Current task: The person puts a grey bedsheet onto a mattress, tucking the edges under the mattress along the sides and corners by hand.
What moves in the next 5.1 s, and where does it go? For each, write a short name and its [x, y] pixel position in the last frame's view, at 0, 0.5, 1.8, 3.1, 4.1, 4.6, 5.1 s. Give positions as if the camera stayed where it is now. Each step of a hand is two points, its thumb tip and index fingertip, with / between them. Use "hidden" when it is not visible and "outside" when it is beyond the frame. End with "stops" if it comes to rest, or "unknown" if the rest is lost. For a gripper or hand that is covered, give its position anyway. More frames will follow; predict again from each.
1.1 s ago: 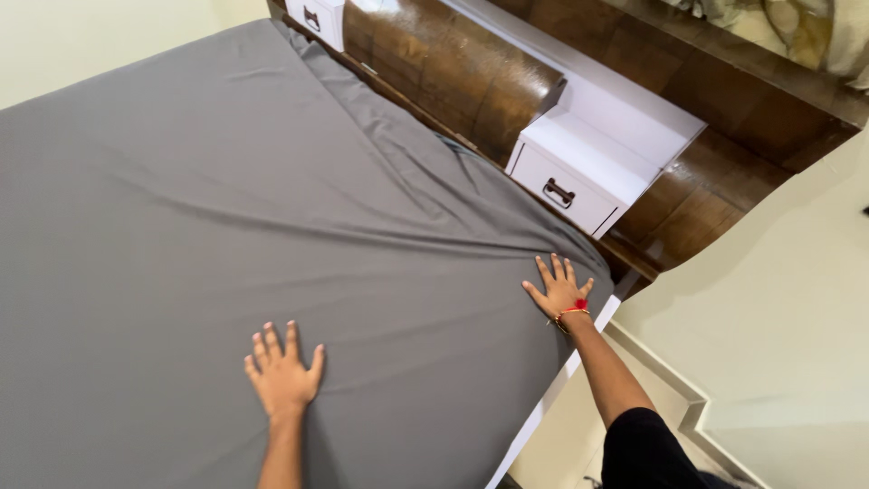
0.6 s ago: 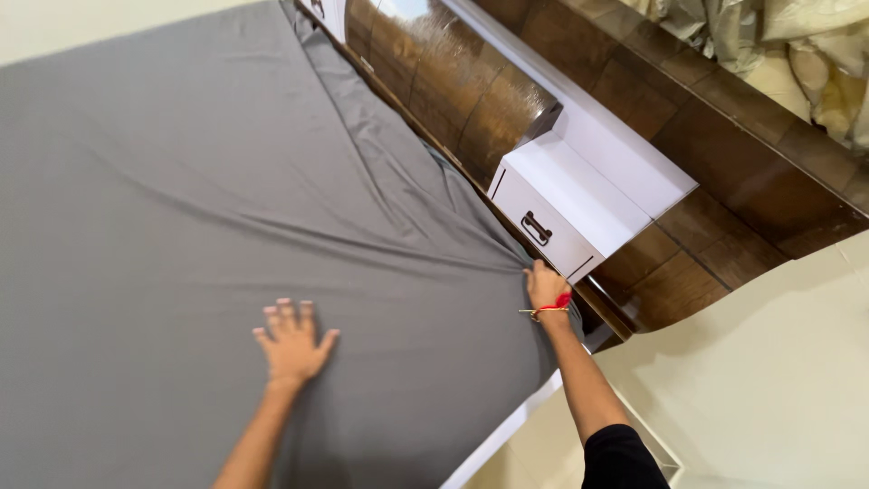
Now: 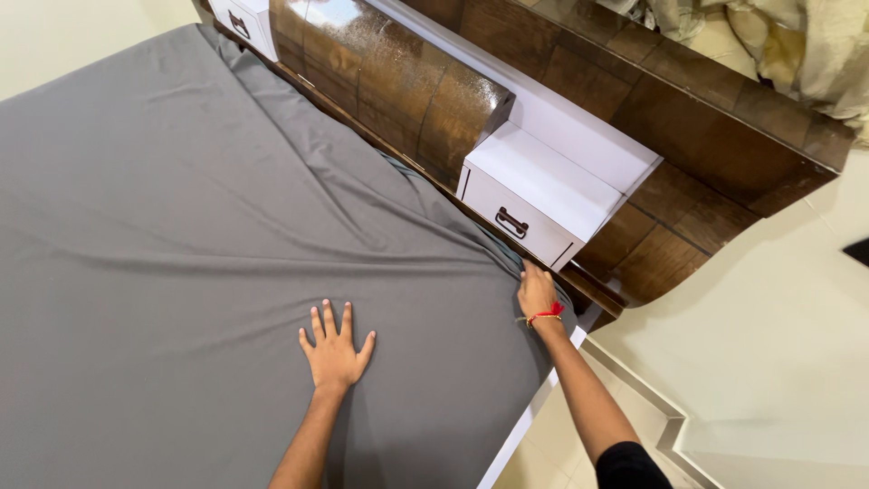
grey bedsheet: [258, 265] [266, 263] [294, 242] [293, 242] [292, 244] [208, 304] [157, 351]
left hand: [371, 334]/[344, 304] [372, 333]/[345, 302] [507, 276]/[512, 254] [519, 285]/[523, 275] [522, 289]/[530, 272] [366, 327]/[327, 298] [317, 321]/[278, 298]
right hand: [521, 271]/[525, 258] [518, 264]/[523, 264] [515, 303]/[542, 280] [514, 305]/[543, 290] [550, 301]/[561, 310] [531, 294]/[542, 285] [432, 272]/[438, 244]

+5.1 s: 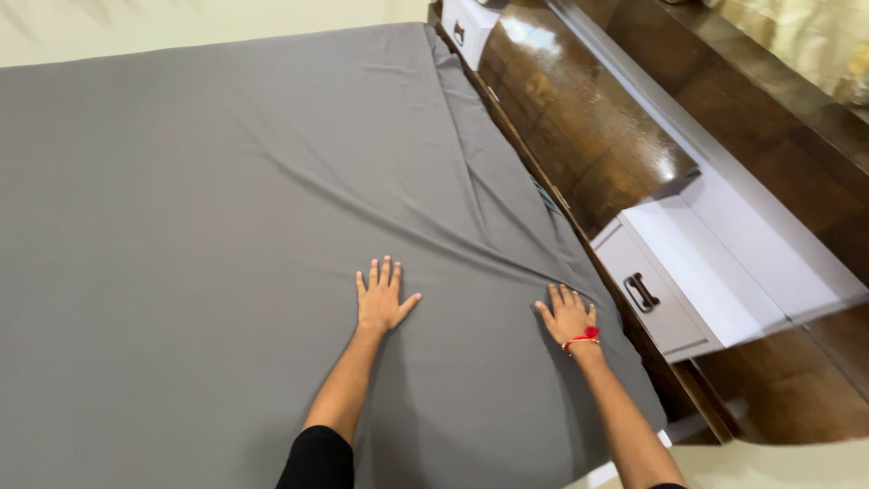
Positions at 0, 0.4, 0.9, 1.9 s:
grey bedsheet: [299, 258] [296, 252] [298, 249] [325, 234]
left hand: [420, 296]/[398, 262] [420, 294]/[403, 260] [420, 294]/[404, 259] [446, 286]/[422, 249]
right hand: [538, 303]/[553, 281] [531, 248]/[544, 244] [501, 264]/[514, 232] [569, 264]/[581, 260]

